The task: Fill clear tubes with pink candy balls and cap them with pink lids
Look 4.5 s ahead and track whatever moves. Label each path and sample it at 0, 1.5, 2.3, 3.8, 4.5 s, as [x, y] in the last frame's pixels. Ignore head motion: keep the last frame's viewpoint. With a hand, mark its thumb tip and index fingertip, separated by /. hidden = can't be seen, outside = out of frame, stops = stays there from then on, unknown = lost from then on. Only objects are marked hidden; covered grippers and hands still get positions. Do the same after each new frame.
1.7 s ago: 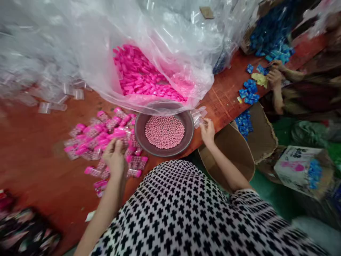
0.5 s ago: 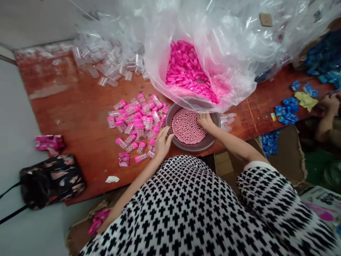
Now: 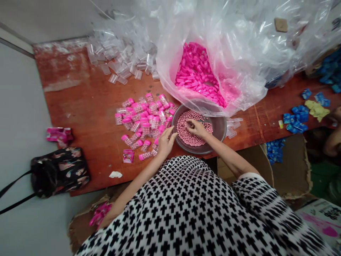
clear plastic tubes: [189, 126] [191, 122] [183, 113] [186, 127] [186, 134]
pink lids: hidden hidden [191, 74] [200, 120] [190, 134]
left hand: [177, 133]/[175, 126] [191, 123]/[193, 119] [183, 114]/[183, 112] [187, 130]/[188, 124] [189, 136]/[191, 131]
right hand: [187, 129]/[186, 122] [197, 130]/[200, 129] [189, 75]/[192, 74] [198, 126]/[197, 119] [191, 138]/[188, 134]

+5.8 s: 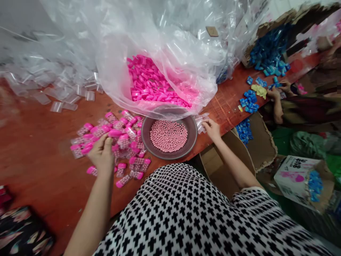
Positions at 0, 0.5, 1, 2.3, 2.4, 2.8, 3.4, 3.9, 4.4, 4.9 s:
clear plastic tubes: [202, 126] [205, 123] [180, 125] [159, 135] [161, 133] [150, 130] [145, 127] [142, 125] [149, 135] [149, 142]
pink lids: hidden hidden hidden hidden hidden hidden [158, 82] [152, 118] [156, 129] [151, 141]
left hand: [112, 138]/[109, 134] [141, 143]/[136, 136] [151, 147]/[143, 137] [160, 137]/[162, 130] [160, 136]/[162, 130] [150, 132]/[152, 128] [143, 129]/[145, 126] [139, 124]/[143, 120] [146, 138]/[149, 131] [150, 144]/[153, 138]
right hand: [201, 123]/[200, 123] [209, 122]/[209, 119] [180, 123]/[178, 121] [163, 137]/[159, 134] [163, 137]/[161, 135] [163, 110]/[161, 109] [157, 82]/[158, 84] [150, 121]/[148, 120] [155, 133]/[154, 127] [153, 147]/[154, 141]

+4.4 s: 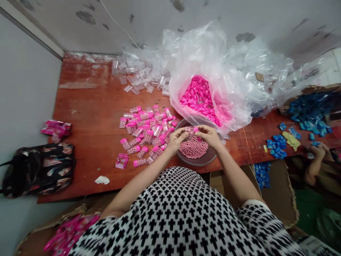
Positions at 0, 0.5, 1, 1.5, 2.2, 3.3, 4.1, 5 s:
clear plastic tubes: [190, 132] [187, 137] [185, 138] [186, 145] [155, 129] hidden hidden hidden
pink lids: [196, 129] [190, 137] [189, 134] [190, 144] [158, 125] hidden hidden hidden
clear plastic tubes: hidden hidden hidden [230, 147] [226, 151] [187, 136] [193, 136] [181, 122]
left hand: [189, 133]/[190, 129] [188, 138]/[190, 136] [183, 136]/[184, 131] [186, 144]/[187, 141] [159, 128]/[157, 123] [176, 143]/[176, 136] [191, 139]/[192, 133] [182, 129]/[181, 127]
right hand: [196, 132]/[195, 128] [190, 141]/[191, 138] [198, 141]/[195, 131] [191, 141]/[188, 141] [229, 149]/[231, 153] [188, 139]/[186, 137] [194, 140]/[192, 132] [198, 91]/[197, 88]

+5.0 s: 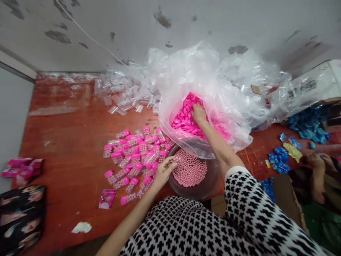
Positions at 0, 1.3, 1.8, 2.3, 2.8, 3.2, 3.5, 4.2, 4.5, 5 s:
clear plastic tubes: [175, 161] [187, 194] [188, 204] [186, 194] [191, 198] [181, 183] hidden hidden hidden hidden
pink lids: [194, 107] [193, 178] [194, 185] [193, 174] [194, 181] [180, 168] hidden hidden hidden hidden
clear plastic tubes: hidden hidden hidden hidden hidden [234, 182] [227, 171] [222, 182] [201, 179] [201, 163]
left hand: [177, 163]/[176, 158] [190, 183]/[192, 175] [191, 190]/[195, 184] [184, 177]/[186, 166] [190, 184]/[193, 176] [174, 172]/[173, 164] unknown
right hand: [193, 110]/[192, 106] [194, 185]/[187, 175] [194, 191]/[188, 182] [201, 185]/[197, 169] [195, 178]/[191, 179] [196, 174]/[190, 173] [228, 168]/[228, 166] [224, 183]/[226, 178] [202, 176]/[206, 168] [202, 159]/[200, 157]

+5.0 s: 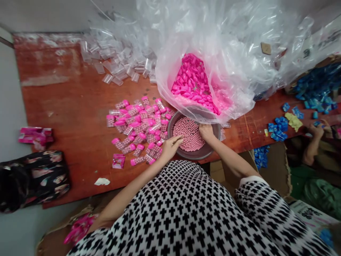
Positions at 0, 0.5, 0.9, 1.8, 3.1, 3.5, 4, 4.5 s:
clear plastic tubes: [200, 130] [180, 129] [186, 132] [180, 125] [186, 121] [189, 133] [187, 141] [183, 138]
pink lids: hidden hidden hidden hidden [193, 117] [199, 124] [191, 138] [187, 131]
left hand: [183, 140]/[184, 136] [173, 137]/[173, 131] [183, 133]/[184, 128] [178, 127]/[180, 123] [184, 122]/[184, 116] [187, 133]/[188, 125] [188, 140]/[191, 134] [180, 132]/[181, 126]
right hand: [201, 127]/[199, 126] [179, 132]/[177, 125] [189, 137]/[187, 127] [190, 130]/[190, 126] [194, 121]/[191, 114] [198, 131]/[195, 119] [193, 144]/[189, 135] [195, 137]/[190, 127]

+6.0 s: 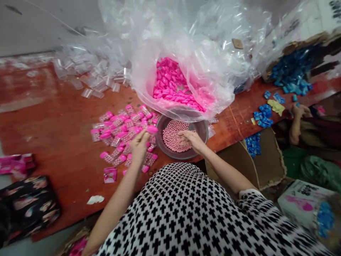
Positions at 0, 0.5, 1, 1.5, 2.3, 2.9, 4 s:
clear plastic tubes: [211, 131] [211, 130] [211, 137] [193, 146] [180, 142] [174, 139] [172, 129]
left hand: [149, 133]/[149, 129] [166, 135]/[166, 129] [207, 143]/[207, 137] [196, 153]/[193, 157] [181, 141]/[182, 139] [181, 143]/[177, 137] [161, 144]/[161, 144]
right hand: [186, 129]/[182, 135] [211, 132]/[214, 131] [216, 134]/[216, 133] [203, 123]/[204, 126] [182, 139]/[179, 138] [178, 138]/[173, 134] [176, 141]/[176, 141]

